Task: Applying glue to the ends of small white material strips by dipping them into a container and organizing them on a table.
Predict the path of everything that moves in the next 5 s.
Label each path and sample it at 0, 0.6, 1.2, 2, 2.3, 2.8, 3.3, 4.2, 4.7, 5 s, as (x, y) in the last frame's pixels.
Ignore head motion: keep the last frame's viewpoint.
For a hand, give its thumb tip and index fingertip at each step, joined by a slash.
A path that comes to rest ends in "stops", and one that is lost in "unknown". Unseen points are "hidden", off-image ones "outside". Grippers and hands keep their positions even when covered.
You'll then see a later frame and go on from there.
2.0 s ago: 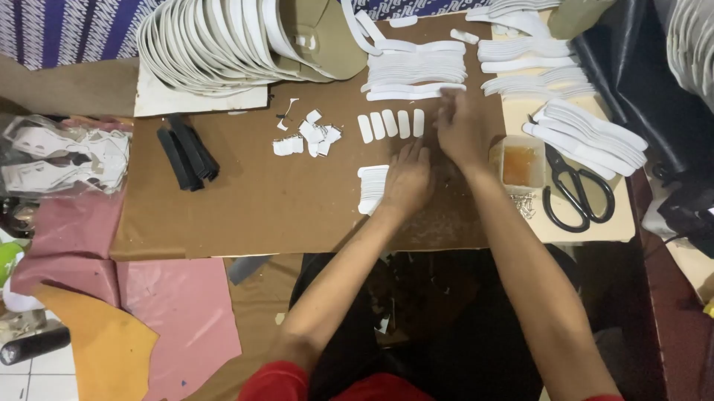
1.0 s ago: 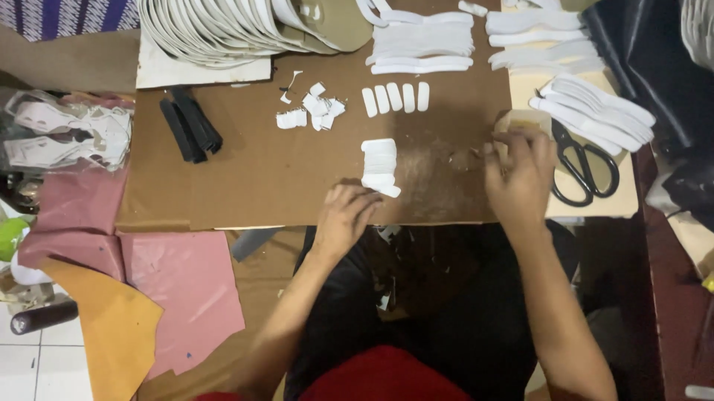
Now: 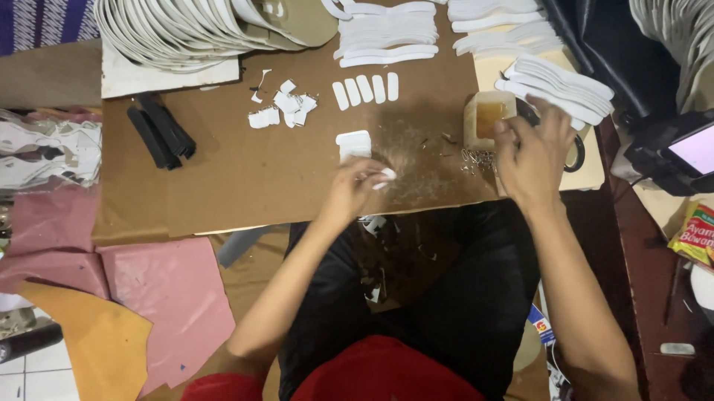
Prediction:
small white rounded strip: (386, 175) (413, 165) (408, 167) (407, 168) (406, 169) (406, 170) (406, 170) (407, 169) (410, 167) (411, 163)
left hand: (387, 178)/(385, 169) (415, 168)/(408, 164) (399, 189)/(405, 180) (384, 186)/(386, 191) (379, 185)/(382, 194) (384, 187)/(388, 184) (378, 186)/(378, 189) (393, 179)/(393, 179) (399, 173)/(396, 175) (401, 170)/(398, 170)
right hand: (504, 129)/(506, 134) (485, 156)/(492, 165) (427, 186)/(415, 166) (415, 197)/(412, 186) (416, 194)/(406, 173) (417, 192)/(421, 162) (403, 200)/(408, 188) (432, 183)/(444, 172) (424, 175)/(432, 168) (426, 172)/(434, 164)

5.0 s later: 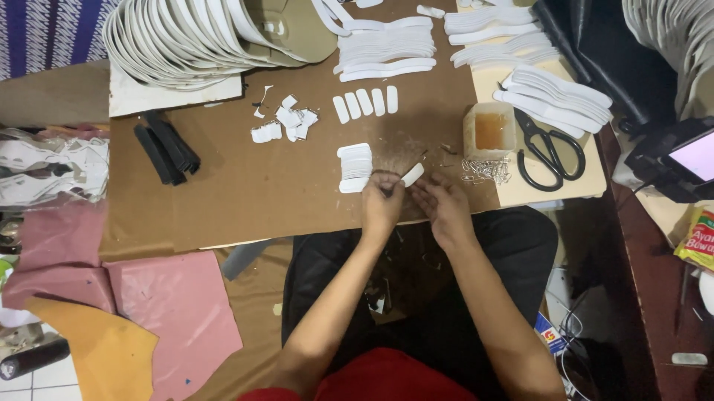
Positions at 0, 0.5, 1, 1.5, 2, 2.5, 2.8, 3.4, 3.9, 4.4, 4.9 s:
small white rounded strip: (412, 175) (408, 159) (405, 96) stops
small white rounded strip: hidden hidden (354, 185) (354, 185) (354, 185) (360, 186) (354, 189) (417, 197) stops
left hand: (401, 182)/(398, 182) (399, 173)/(397, 171) (340, 194)/(338, 194) (338, 191)/(329, 183) (349, 190)/(336, 180) (351, 191)/(353, 181) (355, 195)/(350, 182) (421, 207)/(415, 195) (418, 202)/(412, 191) (414, 201)/(410, 192) (405, 213)/(395, 197)
right hand: (426, 184)/(434, 175) (413, 157)/(433, 147) (415, 88)/(422, 71) (418, 100)/(422, 80) (495, 143)/(504, 127) (481, 146)/(487, 140) (494, 157)/(500, 157) (502, 160)/(516, 156) (437, 211)/(427, 197) (433, 212)/(434, 201) (422, 217)/(417, 198)

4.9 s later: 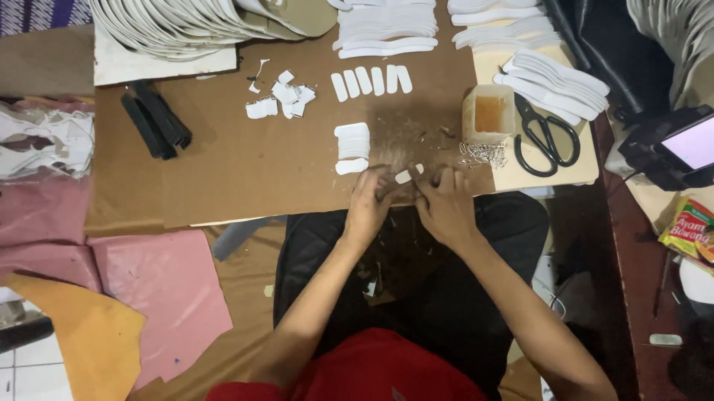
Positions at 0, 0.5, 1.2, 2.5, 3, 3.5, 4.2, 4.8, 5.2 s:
small white rounded strip: (409, 174) (411, 174) (410, 173) (411, 172) (411, 172) (414, 171) (423, 160) (418, 120) (419, 72)
left hand: (402, 191)/(393, 175) (400, 194)/(389, 173) (394, 188)/(390, 172) (397, 182)/(397, 174) (394, 169)/(392, 167) (403, 172)/(403, 167) (413, 167)/(398, 158) (396, 156)/(388, 149) (391, 203)/(406, 184)
right hand: (418, 197)/(414, 178) (405, 206)/(400, 179) (412, 206)/(414, 194) (433, 188)/(438, 175) (433, 186)/(432, 176) (432, 190)/(437, 177) (440, 164)/(450, 162) (433, 118)/(452, 107) (437, 69)/(445, 57)

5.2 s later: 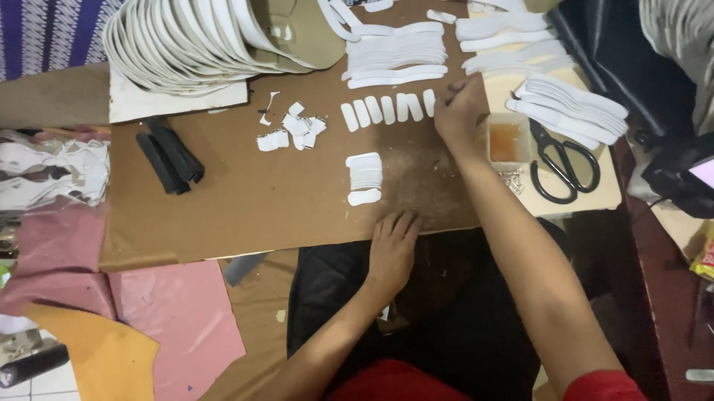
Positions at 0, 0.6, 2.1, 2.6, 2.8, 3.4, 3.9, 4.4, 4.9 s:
small white rounded strip: (364, 198) (364, 198) (418, 203) stops
left hand: (405, 237)/(420, 218) (381, 237)/(390, 230) (416, 212)/(408, 207) (410, 215)/(403, 209) (410, 215)/(402, 209) (409, 217)/(402, 212) (405, 226)/(392, 217) (403, 229)/(390, 215) (397, 229)/(388, 214)
right hand: (448, 99)/(456, 88) (443, 105)/(442, 92) (515, 187)/(520, 169) (469, 210)/(479, 212) (432, 222)/(422, 204) (427, 223)/(428, 201) (419, 228)/(422, 209) (417, 243)/(422, 227) (407, 245)/(415, 227)

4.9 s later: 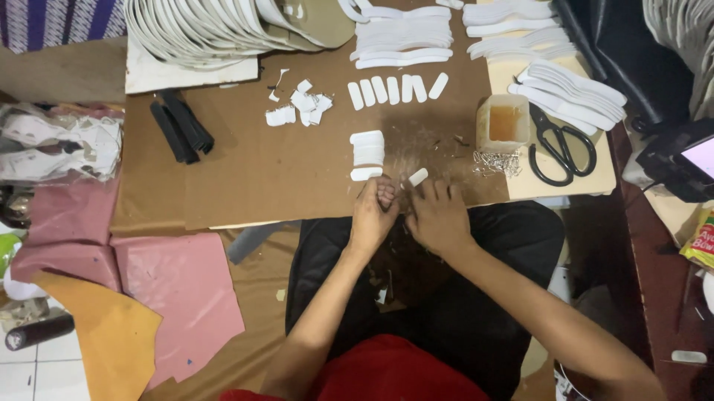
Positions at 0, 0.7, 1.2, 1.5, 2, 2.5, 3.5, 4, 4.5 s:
small white rounded strip: (416, 178) (415, 179) (417, 178) (415, 179) (415, 180) (419, 178) (428, 145) (453, 76) (453, 86)
left hand: (399, 201)/(390, 185) (407, 192)/(405, 184) (398, 202)/(390, 186) (404, 195)/(400, 184) (406, 192)/(400, 190) (405, 185)/(403, 177) (419, 158)/(404, 156) (430, 184)/(429, 173) (432, 189)/(430, 183)
right hand: (408, 214)/(416, 197) (426, 203)/(431, 188) (407, 216)/(411, 189) (428, 208)/(425, 185) (452, 200)/(462, 184) (448, 203)/(465, 186) (443, 140)/(458, 131) (474, 67)/(480, 56) (468, 80)/(481, 54)

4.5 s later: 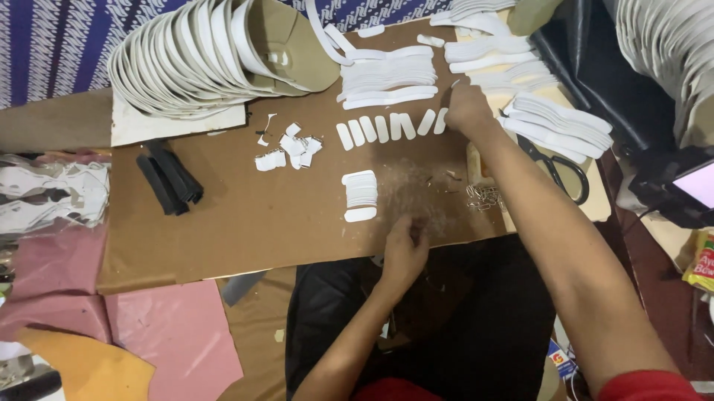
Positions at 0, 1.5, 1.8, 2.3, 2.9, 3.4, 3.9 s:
square plastic glue container: (476, 165) (503, 158) (499, 158) (501, 158) (500, 164) (499, 166) (493, 163)
left hand: (427, 230)/(424, 224) (511, 191)/(489, 140) (509, 194)/(486, 140) (509, 194)/(491, 139) (511, 197)/(495, 143) (504, 200)/(492, 145) (481, 197)/(471, 156)
right hand: (454, 116)/(465, 90) (521, 187)/(507, 195) (528, 199)/(523, 201) (538, 195)/(532, 166) (513, 199)/(504, 190) (536, 192)/(521, 183) (524, 236)/(535, 221)

